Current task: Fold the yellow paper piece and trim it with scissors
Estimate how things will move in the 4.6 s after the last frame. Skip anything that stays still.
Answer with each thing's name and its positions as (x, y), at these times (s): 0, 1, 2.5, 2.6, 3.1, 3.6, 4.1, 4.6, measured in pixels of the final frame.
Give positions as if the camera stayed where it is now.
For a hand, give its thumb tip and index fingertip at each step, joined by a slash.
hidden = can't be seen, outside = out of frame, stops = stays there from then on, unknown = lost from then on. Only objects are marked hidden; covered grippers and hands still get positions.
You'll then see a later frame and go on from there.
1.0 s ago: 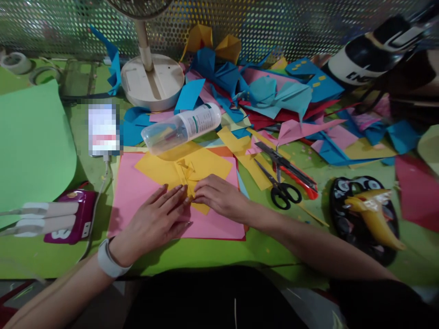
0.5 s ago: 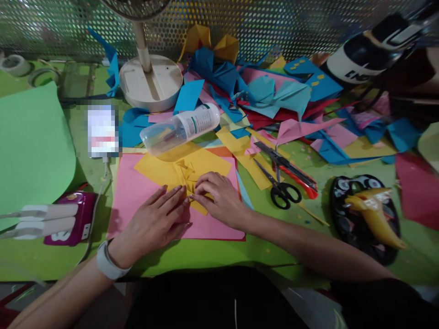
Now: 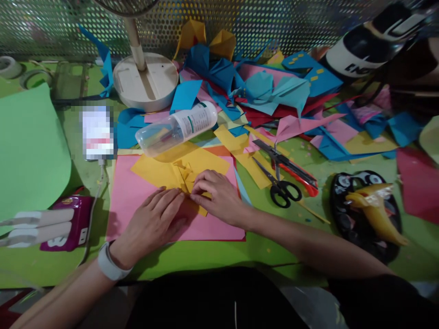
left hand: (186, 219)/(188, 195) (185, 217)/(185, 194) (188, 219)/(192, 194) (188, 223)/(193, 195) (190, 227)/(193, 196) (190, 226)/(192, 196) (189, 224)/(191, 199) (171, 207)/(174, 186)
right hand: (189, 194)/(194, 195) (189, 194)/(195, 195) (194, 194)/(192, 191) (195, 193)/(192, 192) (195, 193)/(193, 193) (196, 196)/(193, 192) (202, 194)/(192, 193) (193, 201)/(194, 200)

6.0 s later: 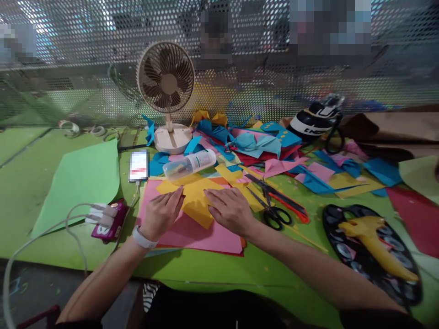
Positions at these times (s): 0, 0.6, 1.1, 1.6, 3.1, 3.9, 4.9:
left hand: (181, 200)/(185, 188) (193, 213)/(198, 211) (197, 218)/(197, 225) (193, 213)/(191, 219) (176, 198)/(173, 199) (177, 194)/(176, 186) (177, 194)/(180, 189)
right hand: (210, 203)/(203, 194) (205, 208)/(202, 212) (205, 214)/(201, 217) (209, 220)/(197, 211) (202, 206)/(205, 205) (271, 160)/(266, 161) (247, 167)/(248, 169)

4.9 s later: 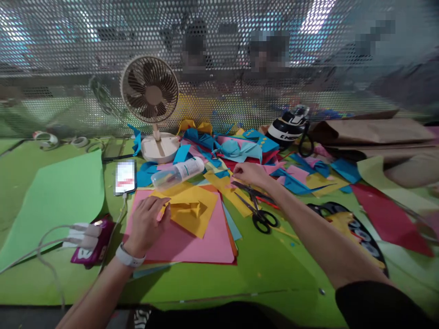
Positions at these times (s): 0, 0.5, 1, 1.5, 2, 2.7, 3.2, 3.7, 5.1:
narrow yellow paper strip: (232, 177) (185, 221) (184, 236) (184, 239) (178, 233) (180, 218) (177, 233) (181, 222) (177, 213)
black-handled scissors: (257, 214) (257, 214) (257, 214) (257, 214) (257, 214) (259, 213) (256, 211) (213, 220) (208, 220)
left hand: (168, 207)/(171, 201) (194, 234)/(194, 212) (187, 223)/(187, 230) (188, 223)/(182, 235) (183, 213)/(186, 219) (185, 210)/(186, 217) (186, 213)/(185, 224) (185, 215)/(182, 231) (180, 209)/(181, 222)
right hand: (235, 174)/(236, 175) (186, 222)/(187, 225) (191, 214)/(189, 199) (191, 192)/(185, 186) (254, 206)/(253, 206) (269, 219)/(271, 217) (259, 219)/(263, 217) (213, 223)/(217, 223) (211, 228)/(216, 226)

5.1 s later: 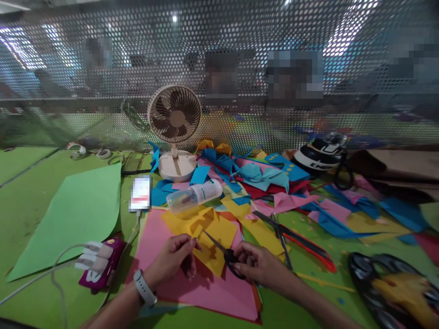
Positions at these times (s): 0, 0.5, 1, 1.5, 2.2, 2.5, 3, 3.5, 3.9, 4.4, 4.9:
narrow yellow paper strip: (193, 242) (194, 241) (191, 243) (190, 260) (189, 258) (195, 262) (193, 259) (189, 264) (189, 263) (186, 267) (184, 264)
black-handled scissors: (227, 254) (228, 254) (229, 255) (238, 254) (235, 260) (236, 261) (231, 269) (232, 264) (237, 248) stops
left hand: (197, 239)/(197, 252) (196, 238)/(197, 250) (195, 237)/(200, 247) (198, 240)/(202, 246) (197, 237)/(197, 242) (202, 244)/(203, 247) (202, 242)/(203, 250) (202, 242)/(203, 247) stops
right hand: (231, 265)/(236, 263) (232, 265)/(236, 261) (234, 263)/(236, 259) (248, 264)/(240, 262) (246, 275)/(241, 269) (240, 271)/(243, 268) (238, 282)/(242, 278) (237, 271)/(241, 273) (246, 251)/(246, 257) (246, 253)/(245, 257) (243, 253)/(245, 258)

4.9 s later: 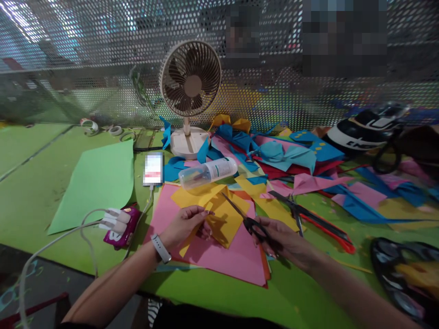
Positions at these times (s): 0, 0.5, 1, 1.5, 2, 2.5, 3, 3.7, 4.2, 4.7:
narrow yellow paper strip: (194, 231) (194, 230) (195, 229) (194, 226) (199, 231) (208, 231) (215, 234) (212, 239) (203, 243) (204, 243)
black-handled scissors: (247, 221) (247, 221) (248, 219) (262, 211) (253, 218) (257, 219) (250, 232) (253, 237) (250, 239) (249, 242)
left hand: (210, 211)/(210, 216) (210, 211)/(210, 217) (206, 207)/(207, 211) (204, 205)/(204, 206) (213, 212)/(211, 213) (216, 216)/(216, 217) (213, 212)/(211, 215) (214, 216)/(210, 215) (218, 221)/(215, 222) (219, 223)/(218, 222)
right hand: (254, 226)/(254, 231) (255, 225)/(254, 230) (255, 224)/(253, 228) (269, 214)/(267, 218) (256, 220)/(258, 223) (271, 229)/(264, 228) (261, 243)/(257, 242) (256, 247)/(262, 245) (252, 250)/(258, 248) (248, 253)/(256, 251)

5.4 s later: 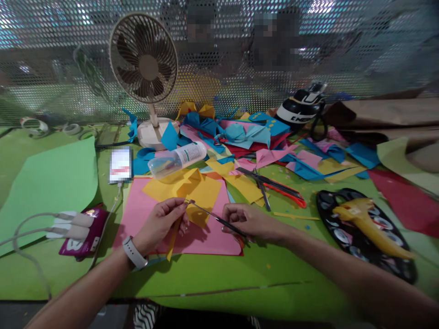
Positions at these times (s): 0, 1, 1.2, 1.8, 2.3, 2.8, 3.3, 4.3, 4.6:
narrow yellow paper strip: (176, 230) (178, 229) (177, 228) (177, 226) (178, 208) (187, 186) (187, 189) (181, 199) (177, 205)
black-handled scissors: (220, 220) (220, 219) (220, 219) (219, 217) (220, 205) (235, 193) (232, 198) (223, 205) (243, 187)
left hand: (189, 206)/(189, 208) (188, 204)/(188, 206) (188, 205)/(188, 206) (189, 203)/(189, 204) (187, 198)/(187, 194) (184, 196)/(187, 196) (186, 198)/(188, 199) (186, 200)/(183, 203) (184, 197)/(183, 201)
right hand: (219, 230)/(228, 226) (218, 227)/(227, 223) (218, 226)/(227, 224) (218, 224)/(225, 223) (218, 213)/(227, 212) (234, 200)/(239, 199) (230, 206)/(237, 203) (221, 214)/(228, 214) (241, 194)/(247, 191)

